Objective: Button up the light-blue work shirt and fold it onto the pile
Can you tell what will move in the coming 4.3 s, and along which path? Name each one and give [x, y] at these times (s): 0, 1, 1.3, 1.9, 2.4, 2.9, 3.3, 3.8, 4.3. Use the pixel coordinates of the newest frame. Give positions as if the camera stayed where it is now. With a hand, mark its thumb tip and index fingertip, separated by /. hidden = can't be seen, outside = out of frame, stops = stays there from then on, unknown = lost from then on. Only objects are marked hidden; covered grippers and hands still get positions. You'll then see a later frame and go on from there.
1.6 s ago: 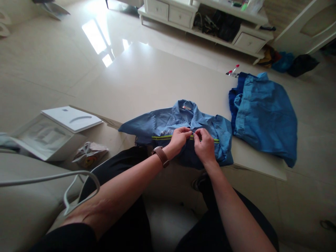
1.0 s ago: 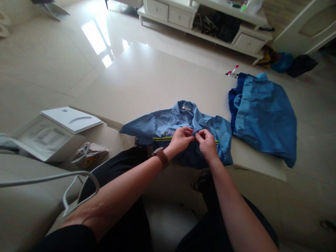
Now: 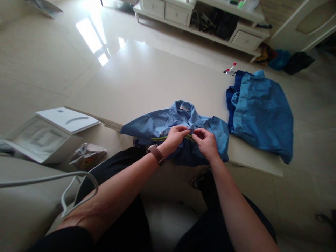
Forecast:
light-blue work shirt with yellow stripe: [186, 141] [185, 141] [186, 141] [186, 142] [186, 144] [178, 140] [173, 125] [174, 115] [175, 114]
left hand: [194, 131]/[190, 131] [192, 129]/[189, 130] [191, 128]/[188, 131] [193, 129]/[190, 133] [193, 139]/[193, 134] [168, 126]/[164, 116] [168, 96]/[167, 88] [169, 71]/[168, 65] [167, 69]/[165, 64]
right hand: [191, 134]/[192, 133] [192, 133]/[192, 133] [192, 133]/[192, 134] [192, 134]/[193, 134] [194, 132]/[195, 135] [194, 135]/[194, 129] [190, 106]/[191, 102] [190, 77]/[190, 76] [211, 83]/[213, 81]

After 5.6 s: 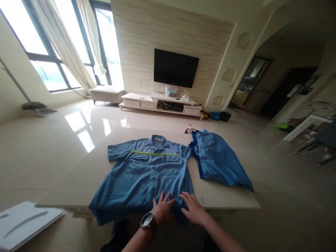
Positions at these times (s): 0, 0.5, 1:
left hand: [173, 219]/[176, 198] [186, 213]/[189, 206] [189, 209]/[191, 210]

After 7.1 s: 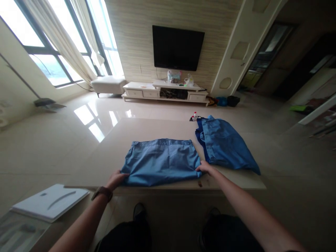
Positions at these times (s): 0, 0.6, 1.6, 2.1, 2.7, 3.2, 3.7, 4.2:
light-blue work shirt with yellow stripe: [163, 162] [165, 172] [185, 199] [209, 140] [232, 117] [227, 139] [227, 141] [225, 142]
left hand: [131, 174]/[128, 173] [158, 190]/[158, 186] [163, 181]/[164, 176] [204, 88]/[200, 88] [220, 110]/[222, 110] [206, 148]/[202, 148] [206, 159]/[204, 158] [196, 189]/[198, 189]
right hand: [195, 167]/[199, 163] [167, 190]/[161, 199] [215, 187]/[211, 183] [254, 103]/[251, 104] unknown

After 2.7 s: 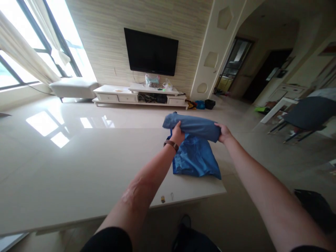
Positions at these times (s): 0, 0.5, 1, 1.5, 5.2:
light-blue work shirt with yellow stripe: [193, 127] [193, 148] [194, 150] stops
left hand: [181, 121]/[184, 121] [175, 159]/[172, 158] [174, 171]/[172, 170] [156, 210]/[161, 208] unknown

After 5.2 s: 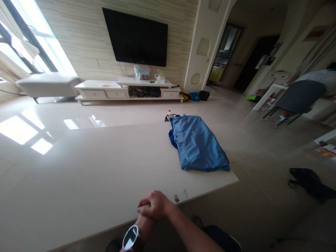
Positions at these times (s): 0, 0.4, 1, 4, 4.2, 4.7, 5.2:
light-blue work shirt with yellow stripe: [200, 143] [200, 143] [198, 141] outside [33, 164] outside hidden
stack of folded blue clothes: [172, 138] [172, 138] [172, 140] outside stops
right hand: [137, 213]/[136, 211] [158, 182]/[158, 176] [186, 150]/[184, 145] [28, 160]/[41, 164] [61, 129]/[75, 141] [192, 198]/[180, 177] unknown

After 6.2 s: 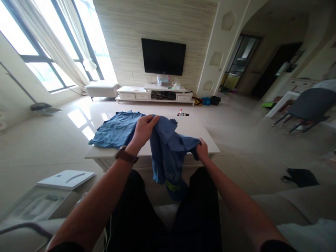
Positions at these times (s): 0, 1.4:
light-blue work shirt with yellow stripe: [171, 150] [166, 114]
left hand: [161, 118]/[154, 128] [139, 121]/[141, 120]
right hand: [197, 142]/[194, 141] [194, 126]/[190, 123]

